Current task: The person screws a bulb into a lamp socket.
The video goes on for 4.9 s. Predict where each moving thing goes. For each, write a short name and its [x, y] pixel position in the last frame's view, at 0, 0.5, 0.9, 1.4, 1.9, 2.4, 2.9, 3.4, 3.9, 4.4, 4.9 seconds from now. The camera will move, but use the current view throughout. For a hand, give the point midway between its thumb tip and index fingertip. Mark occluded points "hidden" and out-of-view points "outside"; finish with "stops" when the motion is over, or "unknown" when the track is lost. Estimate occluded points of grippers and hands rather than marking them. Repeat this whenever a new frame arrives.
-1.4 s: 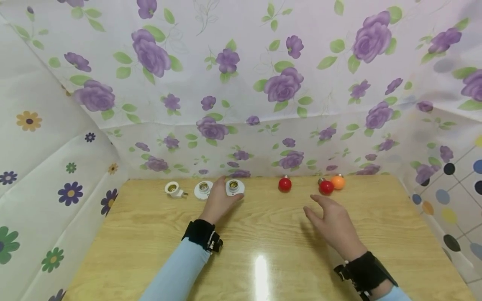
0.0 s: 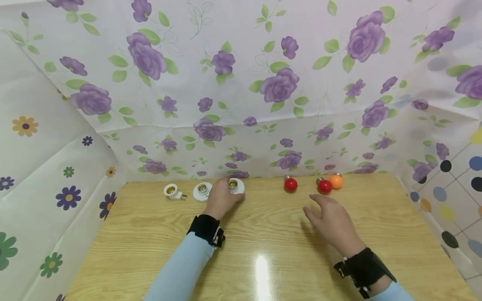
round white lamp socket: [236, 186] [244, 188] [246, 195] [246, 199] [247, 199] [244, 201] [244, 203] [247, 204] [253, 203] [258, 203] [262, 207]
orange light bulb: [337, 181] [337, 181] [337, 181] [332, 181] [334, 182] [341, 182] [337, 174] [318, 175] [293, 181] [275, 190] [264, 196]
left hand: [235, 185] [246, 187] [245, 192] [245, 196] [245, 197] [243, 199] [243, 201] [247, 202] [251, 201] [257, 202] [265, 204]
right hand: [303, 201] [313, 188] [326, 180] [327, 180] [329, 181] [334, 180] [329, 169] [310, 172] [287, 179] [271, 188] [261, 194]

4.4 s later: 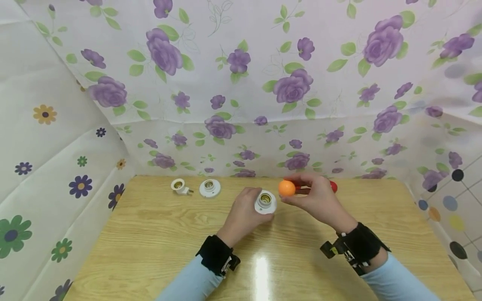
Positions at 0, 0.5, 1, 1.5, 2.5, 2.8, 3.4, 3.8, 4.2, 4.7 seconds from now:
orange light bulb: [287, 189] [274, 194] [272, 196] [273, 195] [276, 190] stops
left hand: [264, 201] [271, 203] [273, 203] [276, 204] [274, 200] stops
right hand: [280, 188] [270, 193] [267, 194] [268, 194] [271, 188] [271, 187] [271, 187] [272, 185] [272, 187] [270, 188]

